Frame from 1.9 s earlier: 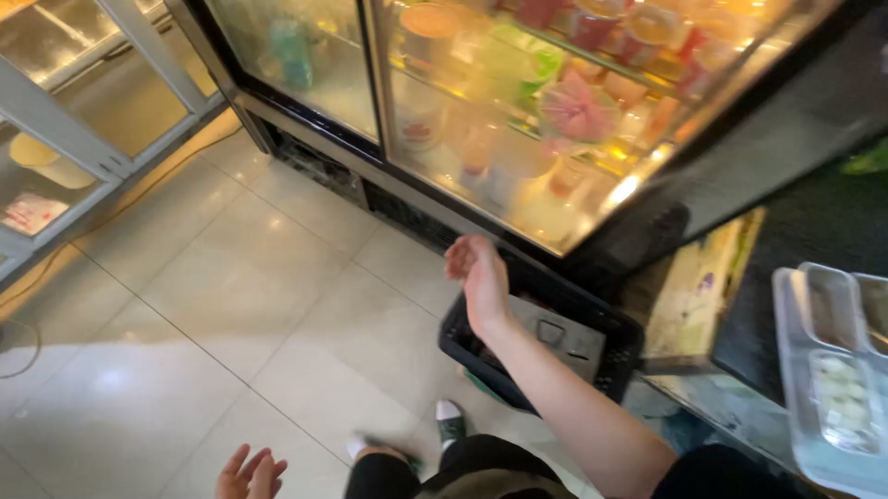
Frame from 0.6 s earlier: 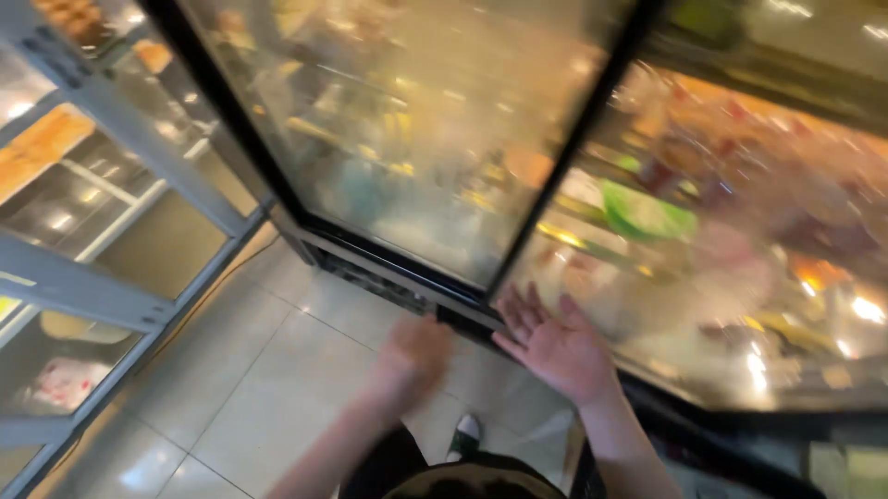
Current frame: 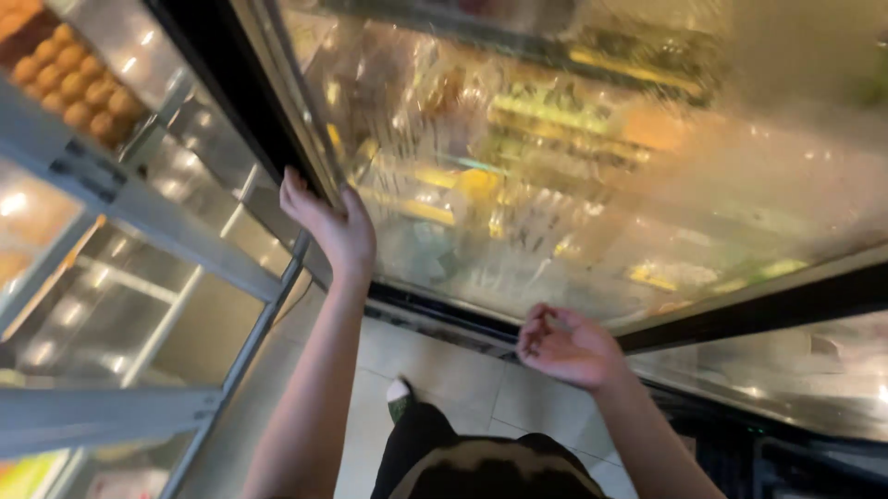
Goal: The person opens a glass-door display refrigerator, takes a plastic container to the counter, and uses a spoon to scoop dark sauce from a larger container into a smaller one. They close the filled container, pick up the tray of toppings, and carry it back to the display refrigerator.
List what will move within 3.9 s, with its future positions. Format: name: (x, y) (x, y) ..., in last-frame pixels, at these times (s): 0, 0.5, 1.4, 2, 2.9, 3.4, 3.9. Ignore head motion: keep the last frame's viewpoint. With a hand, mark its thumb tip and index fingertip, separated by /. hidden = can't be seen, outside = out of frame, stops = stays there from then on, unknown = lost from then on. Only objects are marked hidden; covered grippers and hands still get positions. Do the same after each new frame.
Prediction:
sliding glass refrigerator door: (555, 166) (549, 115) outside outside outside (795, 177) (670, 200)
large plastic food container: hidden hidden (561, 191) (561, 200) (536, 220) (474, 260) (372, 343)
clear snap-on lid with label: hidden hidden (567, 178) (564, 191) (539, 213) (478, 254) (372, 336)
left hand: (344, 187)/(290, 165) (341, 182)/(293, 157) (517, 237)/(511, 230) (538, 222)/(531, 231) (502, 239)/(493, 242) (429, 279)/(434, 260) (325, 383)/(335, 355)
right hand: (556, 310)/(549, 309) (538, 306)/(534, 304) (582, 288)/(612, 259) (614, 324)/(633, 298) (617, 308)/(645, 275) (633, 298)/(643, 257) (572, 307)/(567, 252)

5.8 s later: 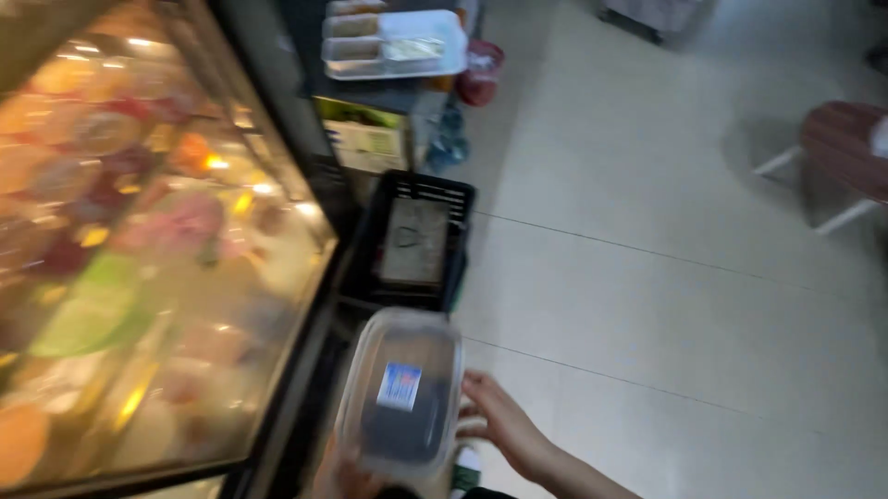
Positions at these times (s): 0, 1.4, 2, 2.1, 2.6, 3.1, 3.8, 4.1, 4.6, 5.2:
large plastic food container: (400, 399) (556, 9) outside outside outside outside outside outside outside outside
clear snap-on lid with label: (400, 390) (552, 12) outside outside outside outside outside outside outside outside
right hand: (470, 382)/(454, 385) outside/(569, 15) outside outside outside outside outside outside outside outside

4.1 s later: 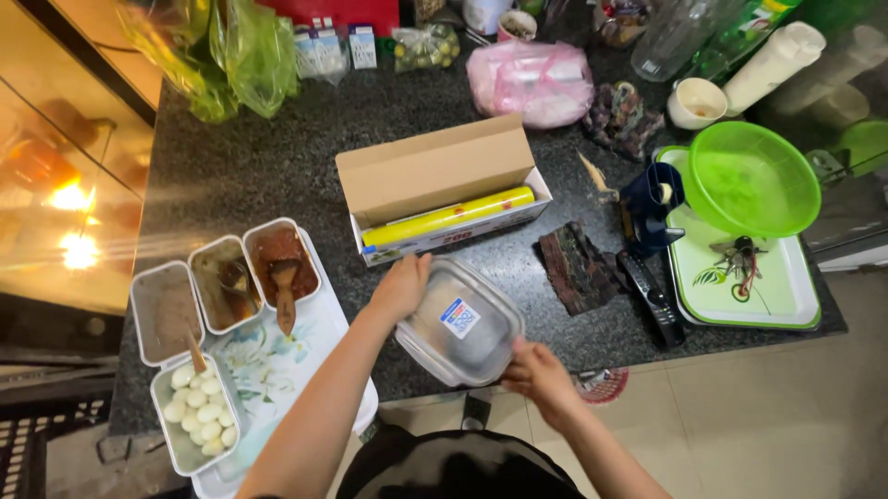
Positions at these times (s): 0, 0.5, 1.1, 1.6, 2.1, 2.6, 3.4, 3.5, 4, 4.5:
clear snap-on lid with label: (459, 319) (457, 315) (502, 258) (562, 278) (567, 272) stops
small white tub of dark sauce: (226, 284) (226, 284) (226, 284) (226, 284) (226, 284) (242, 277) (252, 353) (241, 354) (284, 364) (352, 349)
metal spoon: (236, 284) (236, 284) (236, 284) (236, 284) (236, 284) (236, 284) (260, 354) (251, 361) (308, 359) (375, 323)
left hand: (429, 259)/(418, 271) (398, 284)/(379, 299) (402, 252)/(401, 250) (371, 336)/(373, 325) (268, 401)/(261, 391) (230, 314)/(246, 319) (226, 441)/(242, 443) (214, 456)/(224, 463) (267, 464)/(252, 474) (319, 431)/(304, 428)
right hand: (515, 343)/(507, 354) (512, 292)/(518, 315) (583, 241)/(586, 254) (544, 343)/(560, 321) (489, 322)/(498, 314) (296, 404)/(298, 388) (256, 448)/(281, 428) (258, 438)/(292, 431) (304, 409)/(322, 406) (390, 357)/(384, 342)

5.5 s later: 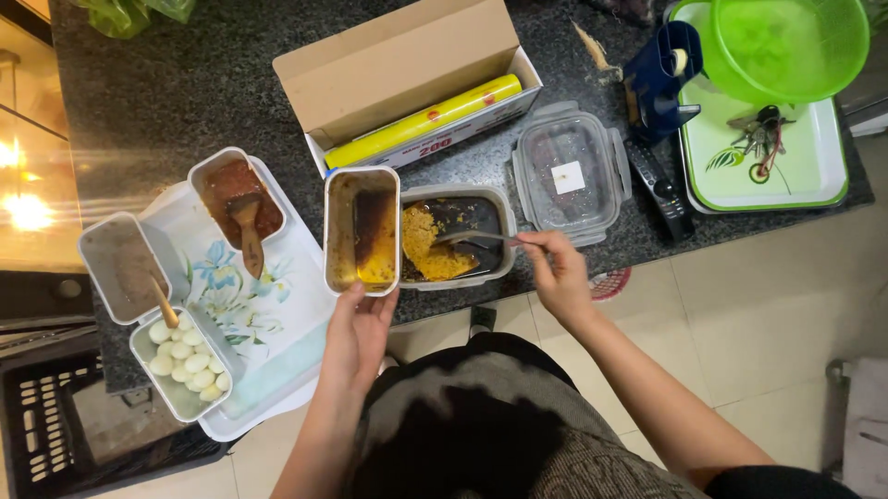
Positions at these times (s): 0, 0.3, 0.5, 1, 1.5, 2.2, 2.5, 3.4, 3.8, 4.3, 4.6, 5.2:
small white tub of dark sauce: (362, 230) (360, 191) (361, 167) (372, 128) (359, 295) (419, 314) (426, 298) (429, 292) stops
metal spoon: (472, 237) (471, 242) (474, 243) (478, 240) (475, 235) (471, 236) (470, 234) (468, 244) (473, 244) (471, 232) (449, 277) (491, 218)
left hand: (357, 285)/(365, 268) (354, 246)/(361, 232) (351, 219)/(358, 210) (355, 181)/(367, 171) (315, 332)/(330, 313) (367, 313)/(377, 313) (375, 282)/(389, 297) (380, 274)/(395, 285) stops
right hand: (532, 244)/(526, 237) (511, 249)/(507, 240) (518, 245)/(514, 240) (517, 243)/(516, 244) (531, 238)/(522, 241) (535, 234)/(528, 233) (534, 233)/(527, 232) (533, 245)/(525, 241) (521, 234)/(517, 233) (534, 228)/(527, 228) (512, 269)/(507, 267) (546, 223)/(540, 219)

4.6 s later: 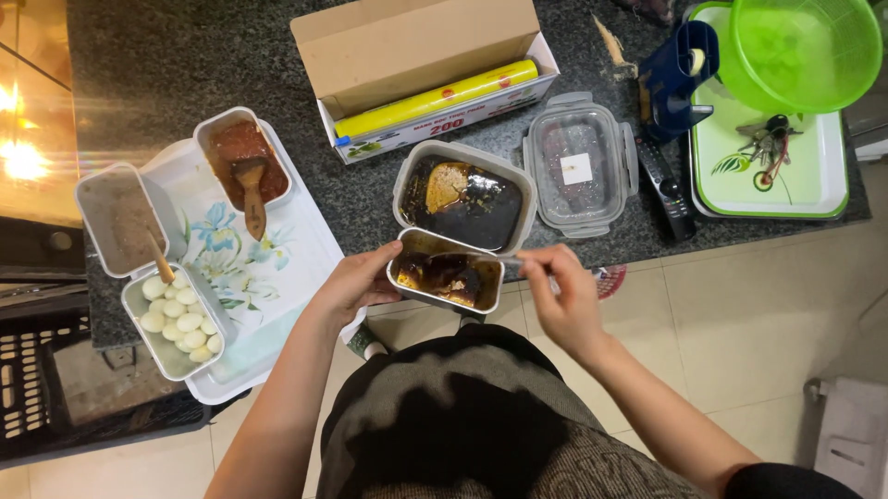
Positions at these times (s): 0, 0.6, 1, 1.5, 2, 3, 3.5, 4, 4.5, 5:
metal spoon: (475, 261) (515, 202) (483, 219) (469, 252) (506, 208) (465, 254) (491, 206) (478, 208) (463, 236) (492, 213)
right hand: (534, 259)/(527, 255) (567, 213)/(561, 209) (545, 221)/(538, 218) (538, 247)/(531, 243) (561, 215)/(555, 211) (524, 252)/(519, 251) (541, 208)/(537, 205) (535, 211)/(529, 209) (519, 246)/(513, 239) (536, 209)/(532, 207)

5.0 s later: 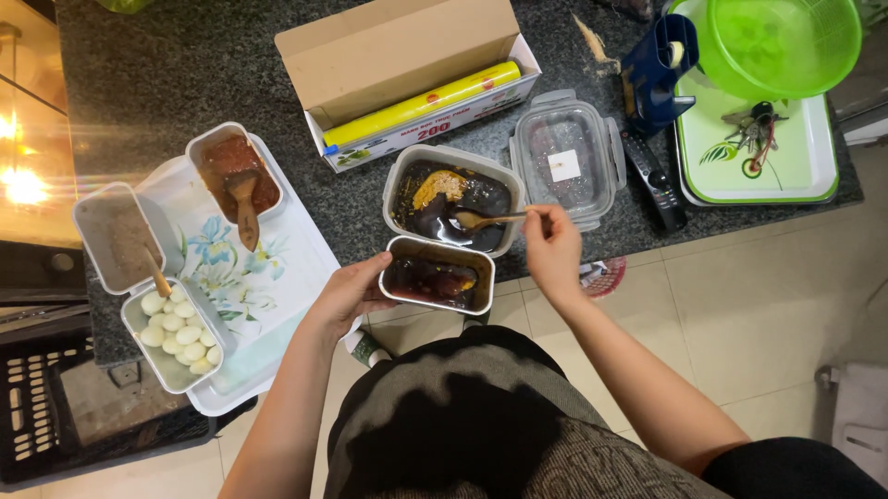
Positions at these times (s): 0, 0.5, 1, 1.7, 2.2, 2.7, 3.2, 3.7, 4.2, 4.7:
metal spoon: (488, 219) (471, 217) (456, 237) (476, 218) (475, 220) (468, 229) (471, 215) (447, 217) (465, 214) (465, 252)
right hand: (532, 213)/(528, 212) (531, 215)/(524, 212) (509, 240)/(504, 236) (523, 213)/(519, 210) (534, 217)/(526, 214) (525, 230)/(519, 223) (505, 208)/(500, 204) (497, 216)/(489, 214) (526, 224)/(516, 216) (525, 251)/(519, 245)

